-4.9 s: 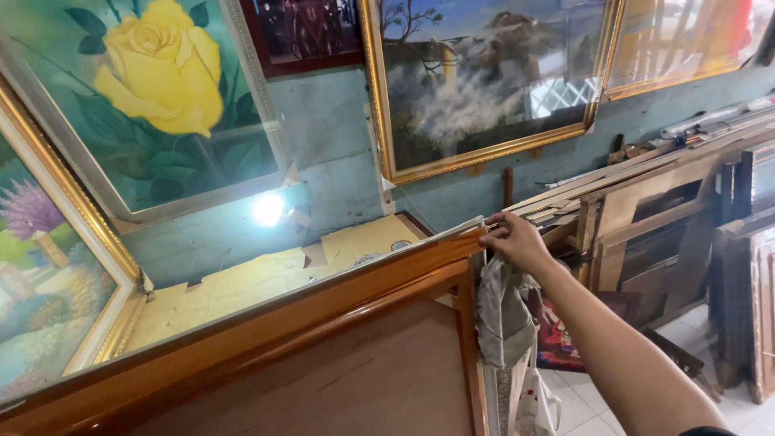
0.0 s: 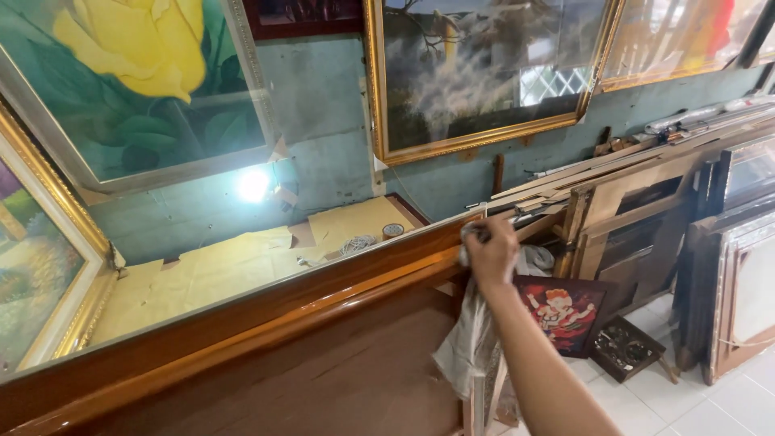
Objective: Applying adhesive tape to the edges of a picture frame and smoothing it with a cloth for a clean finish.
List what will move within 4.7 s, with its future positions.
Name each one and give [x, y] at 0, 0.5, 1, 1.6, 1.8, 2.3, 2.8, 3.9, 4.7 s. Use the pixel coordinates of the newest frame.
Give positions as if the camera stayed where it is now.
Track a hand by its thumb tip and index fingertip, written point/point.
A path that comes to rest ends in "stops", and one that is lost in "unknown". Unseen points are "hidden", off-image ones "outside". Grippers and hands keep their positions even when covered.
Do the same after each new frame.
grey cloth: [470, 333] [517, 280] [486, 298] [402, 344] [399, 340] [394, 333] outside outside outside
right hand: [467, 239]/[466, 234] [461, 248]/[454, 236] [400, 276]/[391, 262] [381, 289]/[372, 273] [378, 286]/[371, 277] [341, 311]/[329, 294] outside outside outside

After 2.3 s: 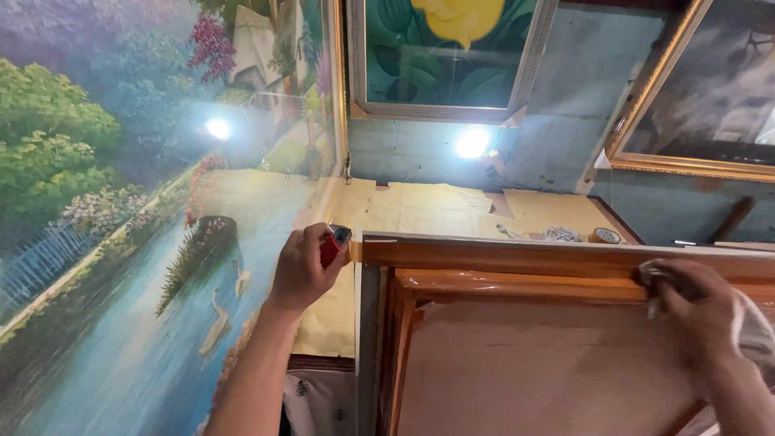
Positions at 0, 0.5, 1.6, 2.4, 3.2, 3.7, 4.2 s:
grey cloth: [745, 327] [463, 295] [456, 306] [346, 342] [362, 369] [360, 381] [361, 394]
red utility knife: [332, 246] [334, 243] [335, 242] [355, 262] [358, 261] [359, 298] [356, 291]
thin brown tape roll: [340, 243] [342, 238] hidden [330, 250] [337, 241] [323, 248] [330, 321]
left hand: [346, 252]/[328, 233] [351, 245]/[330, 227] [348, 243]/[330, 225] [338, 249]/[331, 231] [340, 252]/[340, 231] [331, 257]/[333, 240] [351, 310]/[352, 300]
right hand: [661, 284]/[657, 264] [384, 265]/[373, 259] [360, 272]/[367, 270] [350, 280]/[345, 275] [350, 266]/[341, 280] [352, 300]/[338, 322] [354, 301]/[346, 308]

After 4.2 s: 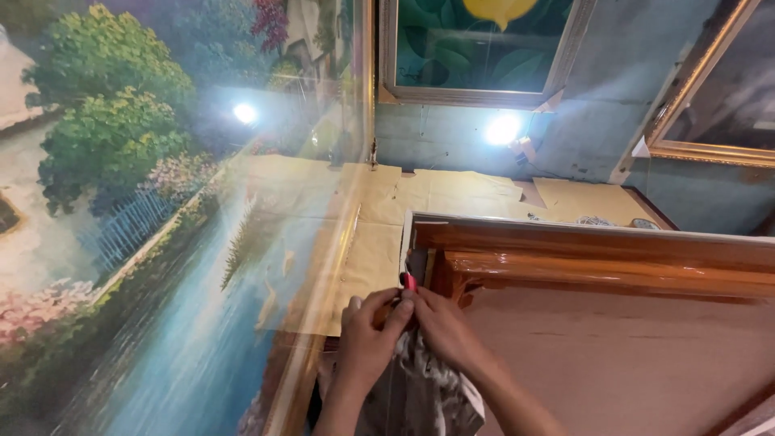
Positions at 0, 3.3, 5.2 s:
grey cloth: [418, 388] outside outside
right hand: [409, 292]/[397, 299] [642, 282]/[646, 266] outside

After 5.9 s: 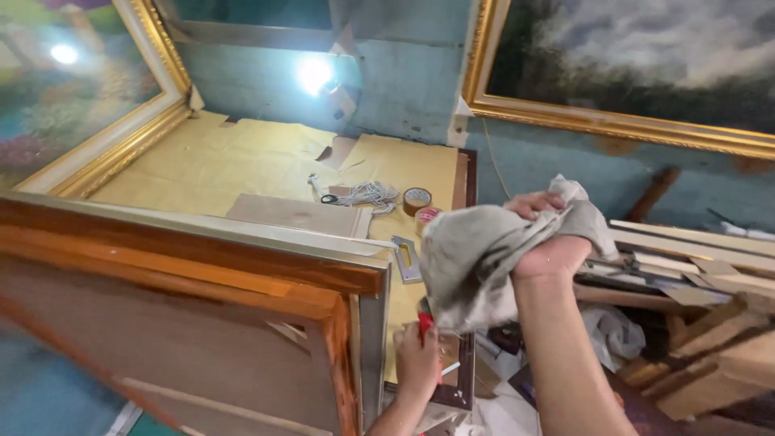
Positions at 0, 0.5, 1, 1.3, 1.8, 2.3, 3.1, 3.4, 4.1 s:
grey cloth: [490, 254] [392, 289] [403, 255] [403, 255] [403, 255] [403, 255] hidden hidden hidden
red utility knife: [425, 323] [422, 321] [419, 319] [424, 315] [434, 307] [444, 299] [392, 400] outside [156, 435]
thin brown tape roll: hidden [368, 319] [374, 258] [381, 267] [381, 267] hidden hidden hidden hidden
tan paper tape roll: [427, 217] [427, 217] [424, 202] [444, 259] [425, 301] [434, 330] [375, 429] outside [185, 363]
left hand: [429, 328]/[432, 340] [403, 318]/[398, 315] [402, 285]/[397, 256] [459, 284]/[448, 244] [442, 305]/[424, 296] [443, 343]/[443, 313] outside outside outside/[147, 375]
right hand: [575, 198]/[563, 208] [406, 241]/[402, 241] [434, 206]/[431, 202] [450, 228]/[450, 237] [414, 300]/[414, 299] [444, 321]/[447, 325] [401, 435]/outside outside/[320, 426] [120, 432]/[169, 368]

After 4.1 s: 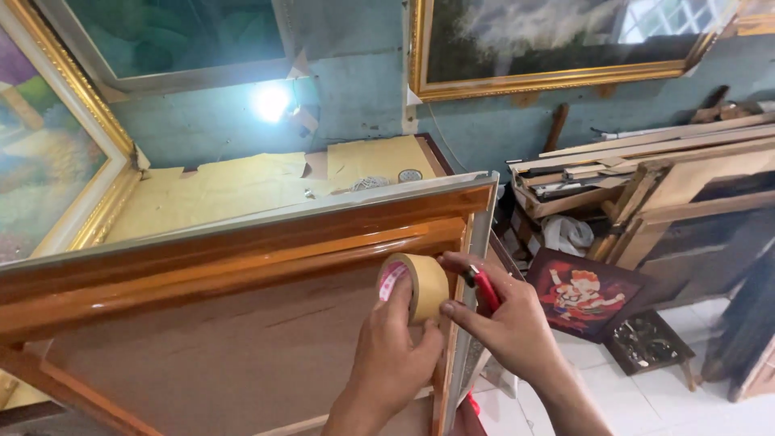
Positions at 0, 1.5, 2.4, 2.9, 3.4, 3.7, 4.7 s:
red utility knife: [482, 287] [520, 200] stops
tan paper tape roll: [412, 287] [334, 234] [351, 225] stops
left hand: [432, 320]/[424, 281] [374, 256]/[345, 214] [379, 241]/[365, 239] [378, 239]/[364, 237] [378, 237]/[366, 239] [376, 235]/[366, 237] [371, 236]/[365, 235]
right hand: [448, 305]/[451, 258] [489, 212]/[494, 218] [490, 192]/[487, 198] stops

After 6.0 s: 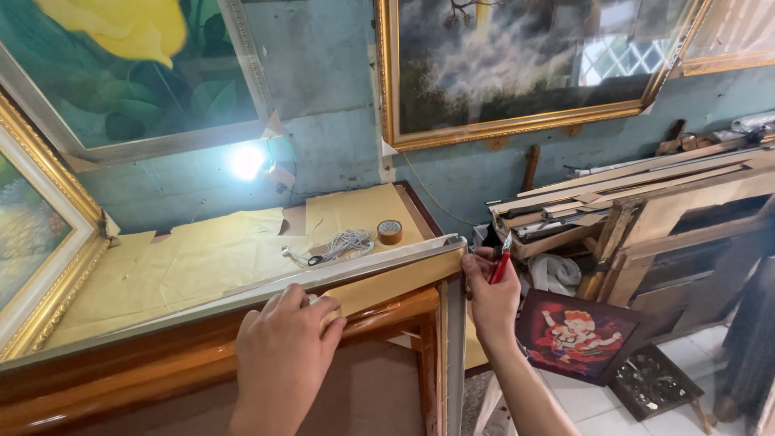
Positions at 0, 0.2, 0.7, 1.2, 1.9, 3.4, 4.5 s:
red utility knife: [501, 262] [496, 261] [501, 267] [525, 293] [95, 395] outside outside
tan paper tape roll: [310, 309] [308, 311] [195, 362] outside outside outside outside
left hand: [339, 319]/[331, 315] [341, 326]/[329, 318] [184, 367]/[210, 369] outside outside outside outside
right hand: [465, 257]/[473, 252] [464, 255]/[469, 252] [469, 262]/[478, 266] [491, 268]/[511, 275] [55, 388]/[72, 387] outside outside

